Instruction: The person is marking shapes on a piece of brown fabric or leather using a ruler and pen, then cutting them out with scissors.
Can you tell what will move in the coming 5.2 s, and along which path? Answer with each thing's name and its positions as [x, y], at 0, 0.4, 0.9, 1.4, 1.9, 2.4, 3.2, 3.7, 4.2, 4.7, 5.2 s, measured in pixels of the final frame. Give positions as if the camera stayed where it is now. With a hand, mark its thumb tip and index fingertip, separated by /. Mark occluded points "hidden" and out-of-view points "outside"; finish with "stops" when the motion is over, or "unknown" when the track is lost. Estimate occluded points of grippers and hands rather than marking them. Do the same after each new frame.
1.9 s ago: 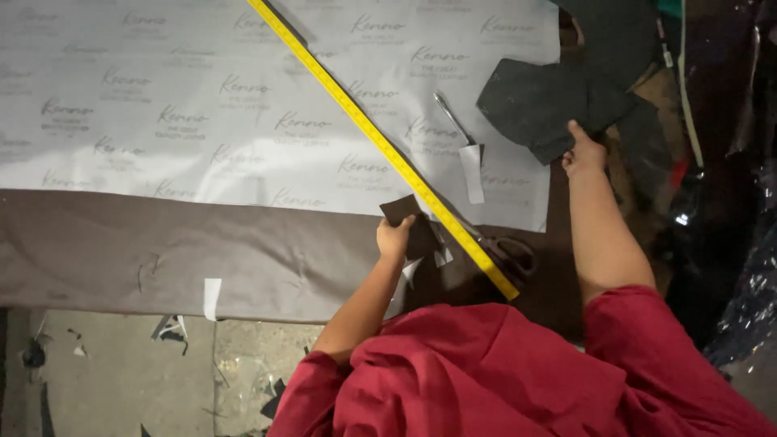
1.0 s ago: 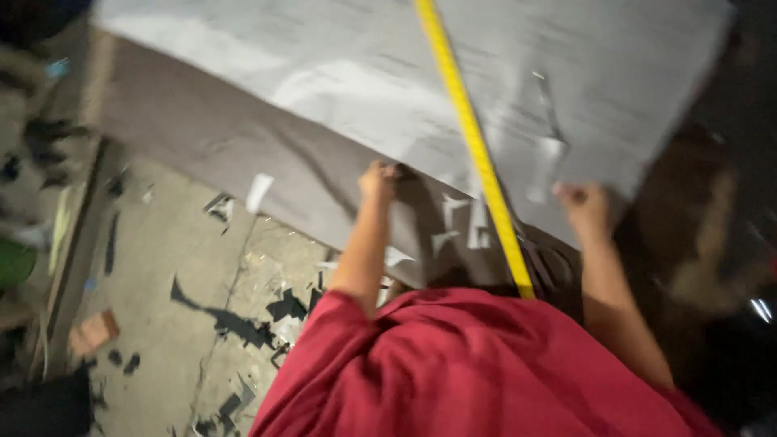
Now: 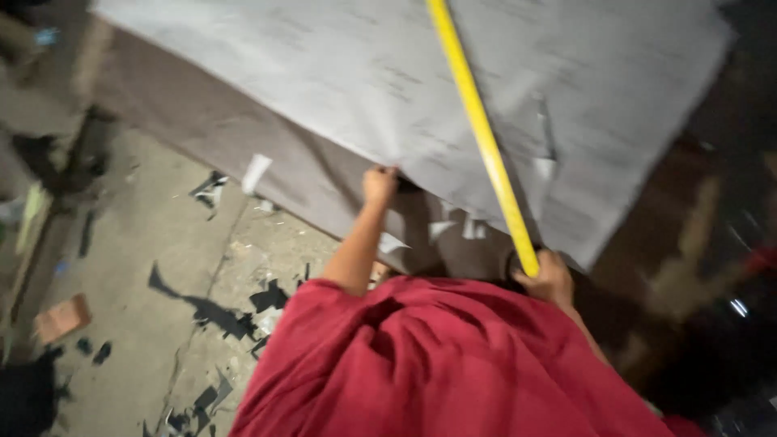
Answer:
long yellow ruler: [474, 109] [524, 127] [573, 94] [411, 163] [411, 163] [377, 134] [281, 128] [276, 103] [288, 84] [310, 98] [294, 90]
black pen: [544, 124] [544, 124] [544, 124] [544, 124] [463, 164] [334, 142] [233, 106] [218, 62] [229, 48] [229, 59] [260, 76]
dark-handled scissors: [517, 267] [579, 271] [631, 225] [618, 224] hidden hidden hidden hidden hidden hidden hidden
large leather sheet with white printed backing: [437, 85] [407, 104] [399, 107] outside stops
left hand: [395, 167]/[392, 171] [394, 205]/[391, 211] [388, 219]/[384, 225] [352, 232]/[348, 239] [254, 248]/[250, 253] [186, 211]/[184, 219] [86, 54]/[81, 48] [105, 9]/outside outside outside outside
right hand: [514, 272]/[538, 263] [570, 288]/[591, 280] [610, 250]/[625, 242] [507, 205]/[530, 191] [480, 178]/[490, 171] [342, 150]/[357, 134] [261, 129]/[270, 118] [258, 86]/[269, 76] [280, 80]/[282, 80] [273, 83]/[277, 81] [298, 91]/[293, 91]

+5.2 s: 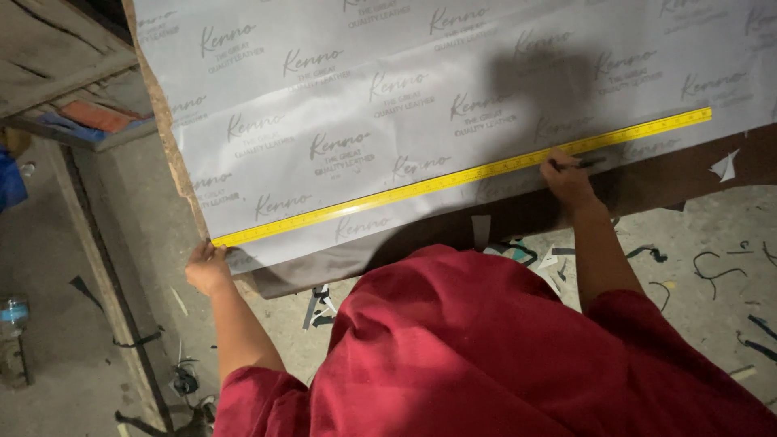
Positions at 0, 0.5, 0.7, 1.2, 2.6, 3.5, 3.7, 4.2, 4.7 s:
long yellow ruler: [467, 176] [471, 181] [447, 172] [440, 153] [461, 117] [543, 252] [531, 291] [517, 287] [512, 287]
black pen: [577, 165] [579, 187] [568, 179] [539, 157] [521, 102] [546, 233] [557, 327] [543, 292] [542, 293]
left hand: [223, 248]/[203, 246] [220, 250]/[206, 242] [215, 234]/[204, 224] [209, 210]/[193, 201] [210, 180]/[195, 174] [467, 207]/[464, 202] [497, 176]/[500, 156] [486, 176]/[487, 138] [488, 178]/[489, 140]
right hand: [549, 159]/[547, 163] [551, 163]/[549, 147] [536, 161]/[537, 143] [518, 148]/[515, 129] [506, 101]/[510, 107] [520, 246]/[533, 233] [530, 286]/[538, 283] [513, 261]/[524, 271] [513, 260]/[522, 272]

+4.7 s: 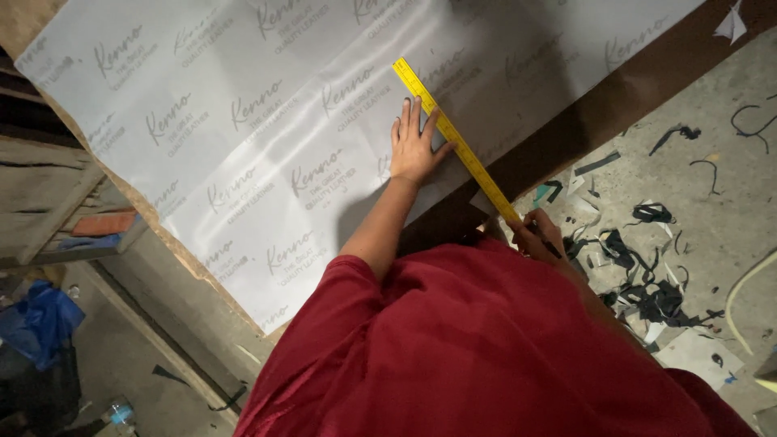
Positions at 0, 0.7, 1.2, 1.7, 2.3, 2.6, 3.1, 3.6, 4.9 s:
long yellow ruler: [526, 237] [528, 238] [518, 231] [509, 221] [511, 213] [516, 210] [497, 215] [241, 311] [383, 357]
black pen: [546, 244] [546, 243] [507, 132] [479, 86] [426, 17] [424, 37] [411, 113] [393, 221] [321, 201]
left hand: [454, 145]/[438, 108] [452, 147]/[434, 107] [453, 151]/[429, 113] [451, 154]/[430, 112] [455, 149]/[443, 107] [461, 147]/[449, 109] [363, 196]/[331, 185] [159, 372]/[208, 325] [362, 332]/[378, 332]
right hand: [507, 220]/[522, 226] [507, 225]/[523, 227] [481, 116]/[490, 108] [446, 88]/[452, 96] [405, 38]/[408, 40] [405, 52]/[407, 51] [568, 221]/[575, 212] [379, 238]/[375, 225] [299, 223]/[297, 224]

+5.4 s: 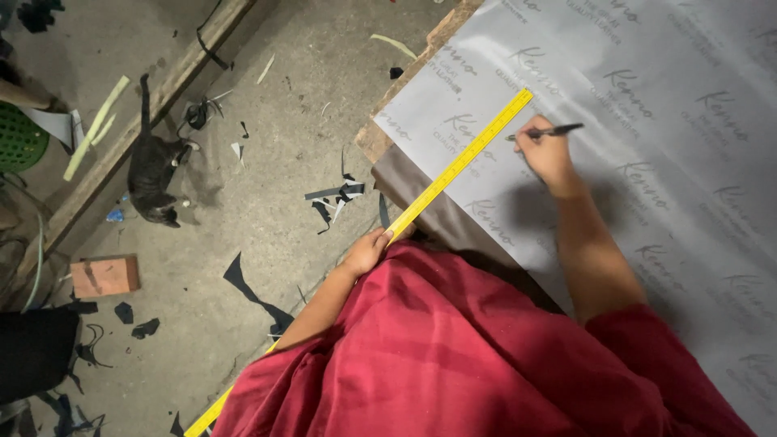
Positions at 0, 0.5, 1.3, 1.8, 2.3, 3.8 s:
long yellow ruler: [367, 257] [367, 259] [367, 188] outside [604, 51] [576, 220]
black pen: [545, 132] [528, 119] [607, 113] [614, 267] [604, 299] [574, 185]
left hand: [392, 231]/[389, 243] [393, 229]/[389, 242] [378, 179]/[371, 166] outside outside [493, 150]/[459, 98]
right hand: [518, 136]/[516, 136] [510, 122]/[511, 128] [597, 97]/[593, 93] [564, 264]/[620, 222] [626, 278]/[650, 262] [557, 175]/[562, 168]

